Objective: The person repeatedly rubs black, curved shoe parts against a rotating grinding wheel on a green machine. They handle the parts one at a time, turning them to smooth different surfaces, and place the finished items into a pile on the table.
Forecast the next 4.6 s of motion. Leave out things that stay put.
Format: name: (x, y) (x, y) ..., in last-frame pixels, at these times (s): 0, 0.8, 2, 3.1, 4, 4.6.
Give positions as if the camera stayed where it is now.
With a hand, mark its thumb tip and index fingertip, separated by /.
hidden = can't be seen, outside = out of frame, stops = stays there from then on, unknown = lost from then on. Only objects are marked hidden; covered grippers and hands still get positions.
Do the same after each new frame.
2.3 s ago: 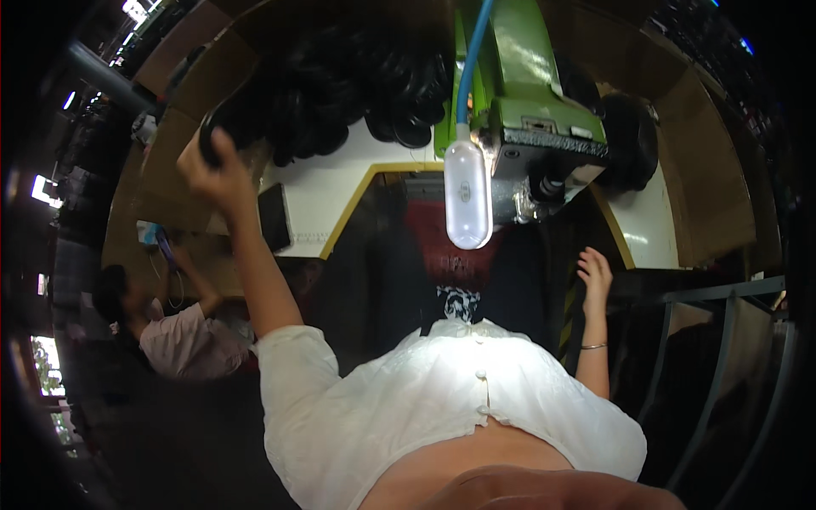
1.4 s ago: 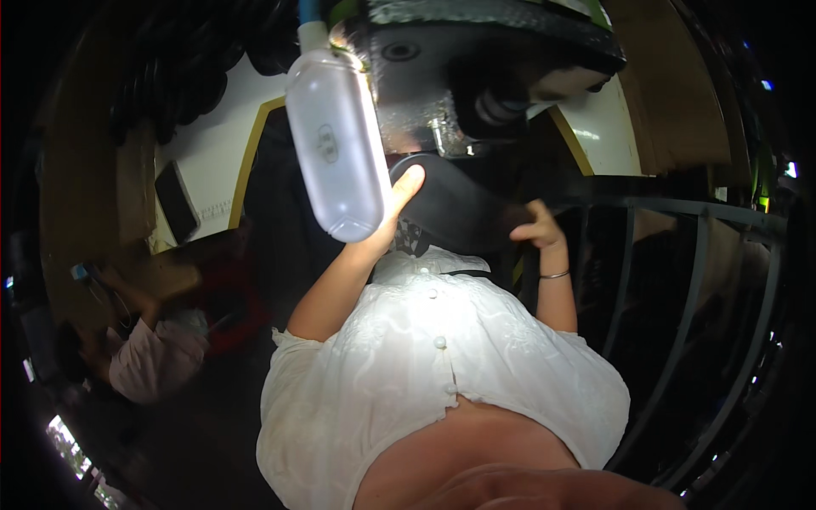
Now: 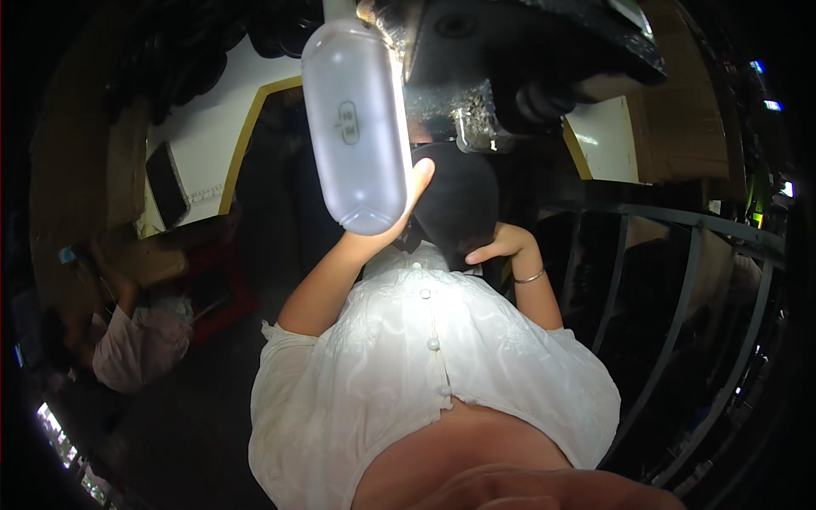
black shoe sole: (455, 204) (349, 202) (403, 193) (630, 117) (623, 121) (623, 121)
black shoe sole: hidden hidden hidden (184, 58) (303, 222) (425, 194)
left hand: (417, 165)/(420, 166) (304, 215)/(313, 197) (371, 184)/(364, 186) (220, 75)/(201, 71) (186, 216)/(192, 182) (367, 174)/(376, 153)
right hand: (478, 256)/(456, 221) (458, 159)/(429, 133) (454, 162)/(431, 163) (613, 144)/(637, 149) (424, 169)/(403, 175) (441, 214)/(445, 204)

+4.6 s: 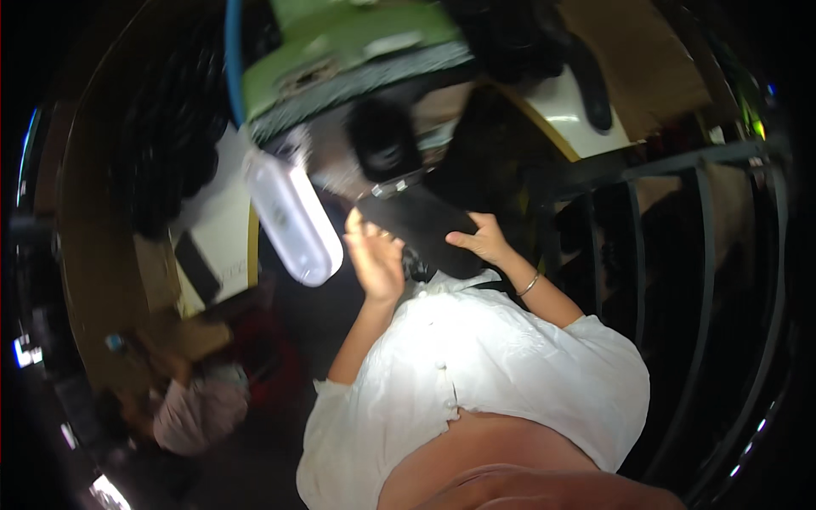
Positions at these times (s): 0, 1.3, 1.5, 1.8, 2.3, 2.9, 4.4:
black shoe sole: (423, 227) (435, 214) (443, 207) (431, 234) (468, 212) (340, 256) (532, 56)
left hand: (362, 225)/(367, 204) (336, 252)/(340, 235) (355, 270)/(358, 258) (419, 245)/(410, 225) (408, 210)/(414, 203) (304, 261)/(310, 250) (159, 158)/(133, 168)
right hand: (446, 240)/(449, 229) (511, 169)/(475, 146) (463, 183)/(429, 169) (401, 194)/(390, 184) (543, 191)/(530, 174) (454, 175)/(432, 158) (508, 97)/(524, 73)

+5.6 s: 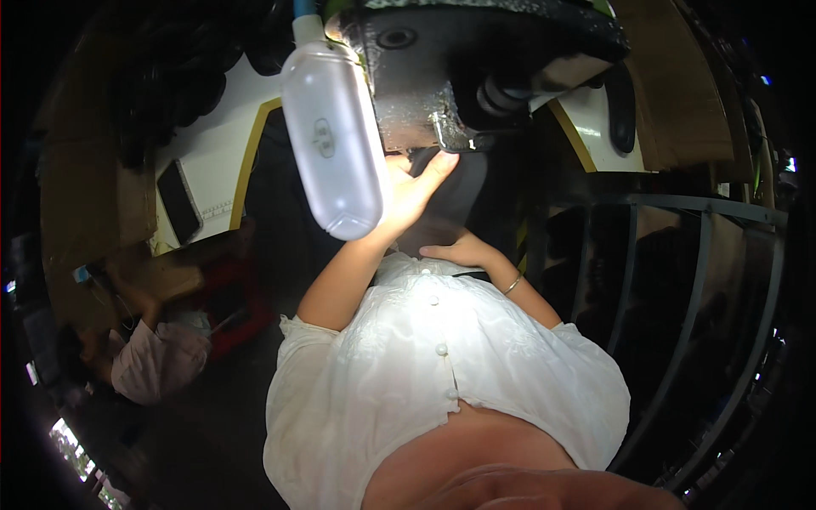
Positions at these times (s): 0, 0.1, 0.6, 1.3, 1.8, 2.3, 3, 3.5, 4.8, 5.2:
black shoe sole: (449, 198) (440, 200) (392, 138) (431, 197) (442, 179) (334, 198) (381, 232) (420, 205) (627, 126) (611, 115)
black shoe sole: hidden hidden hidden hidden hidden hidden hidden hidden (146, 68) (147, 192)
left hand: (445, 162)/(445, 165) (431, 167)/(435, 171) (353, 191)/(354, 177) (444, 204)/(440, 196) (389, 191)/(400, 184) (325, 225)/(334, 209) (420, 210)/(415, 193) (428, 213)/(429, 189) (162, 58)/(139, 76) (160, 247)/(117, 250)
right hand: (427, 254)/(422, 232) (458, 255)/(453, 238) (565, 135)/(548, 114) (429, 169)/(427, 129) (563, 194)/(543, 169) (492, 155)/(458, 133) (415, 192)/(412, 163) (468, 174)/(474, 158) (599, 128)/(608, 119) (552, 145)/(553, 133)

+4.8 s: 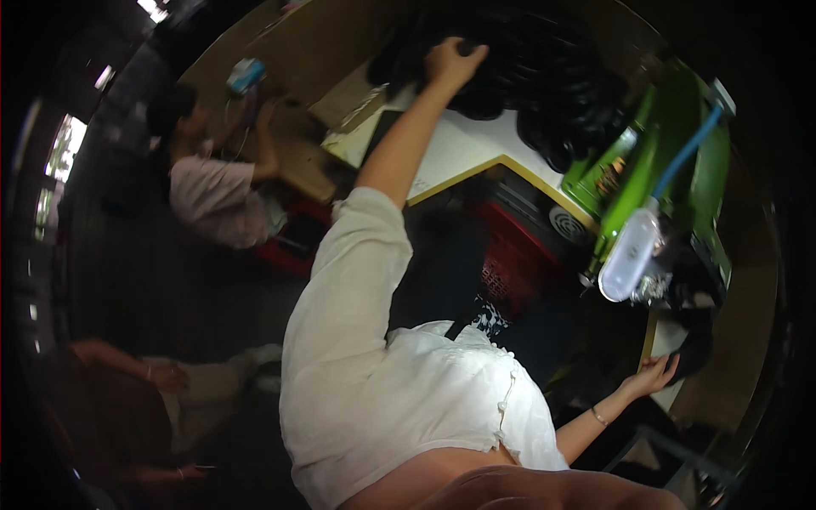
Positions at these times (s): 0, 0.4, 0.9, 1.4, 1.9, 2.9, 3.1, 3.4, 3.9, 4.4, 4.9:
black shoe sole: (469, 45) (460, 129) (532, 332) (563, 324) (551, 331) (542, 317) (562, 328) (552, 337) (566, 315) (539, 306) (574, 314)
left hand: (487, 55)/(457, 41) (430, 162)/(400, 121) (537, 279)/(551, 296) (570, 332)/(575, 320) (558, 293)/(556, 299) (487, 323)/(496, 316) (571, 307)/(572, 301) (551, 295)/(549, 292) (510, 280)/(517, 268) (471, 277)/(477, 272) (559, 299)/(554, 273)
right hand: (668, 356)/(677, 354) (633, 345)/(639, 339) (524, 347)/(544, 349) (543, 333)/(556, 327) (551, 376)/(551, 362) (585, 301)/(578, 285) (587, 298)/(584, 281) (554, 384)/(551, 364) (651, 326)/(646, 303) (599, 305)/(597, 280) (639, 326)/(635, 304)

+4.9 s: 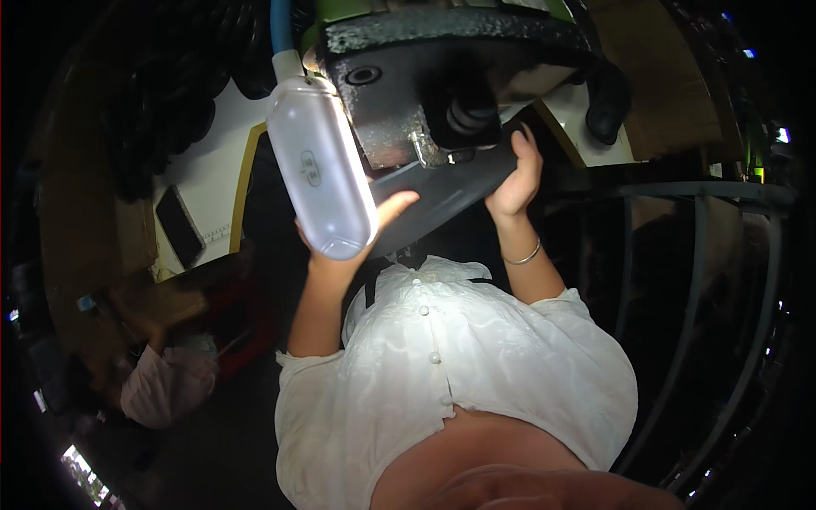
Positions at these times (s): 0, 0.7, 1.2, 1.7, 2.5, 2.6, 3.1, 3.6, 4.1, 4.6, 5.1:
black shoe sole: (433, 198) (413, 221) (561, 1) hidden hidden hidden hidden hidden hidden hidden hidden
black shoe sole: hidden hidden hidden (140, 122) (376, 238) (385, 227) (433, 215) (440, 214) (420, 198) (422, 218) (463, 209)
left hand: (405, 199)/(372, 187) (414, 241)/(396, 235) (377, 208)/(373, 204) (159, 133)/(136, 135) (321, 189)/(331, 183) (319, 189)/(332, 186) (411, 247)/(390, 199) (409, 182)/(414, 179) (315, 212)/(314, 197) (410, 237)/(408, 222) (391, 193)/(397, 184)
right hand: (517, 138)/(493, 121) (393, 186)/(385, 176) (588, 39)/(618, 20) (434, 126)/(433, 113) (389, 231)/(368, 259) (388, 220)/(386, 250) (429, 206)/(445, 193) (478, 250)/(470, 234) (524, 149)/(491, 128) (413, 173)/(403, 156) (507, 238)/(490, 213)

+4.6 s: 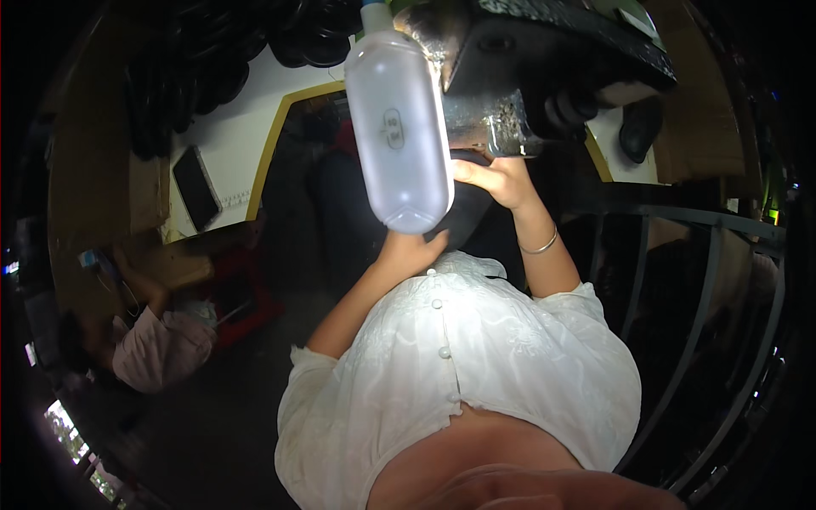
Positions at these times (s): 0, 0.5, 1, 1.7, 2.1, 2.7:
black shoe sole: (453, 208) (492, 205) (429, 201) (465, 216) (473, 220) (641, 132)
left hand: (435, 226)/(435, 211) (426, 179)/(432, 171) (346, 215)/(355, 202) (446, 231)/(437, 206) (451, 191)/(455, 189) (312, 184)/(306, 178)
right hand: (454, 161)/(445, 143) (529, 240)/(515, 212) (533, 152)/(508, 136) (447, 188)/(439, 148) (483, 194)/(485, 169) (651, 159)/(663, 160)

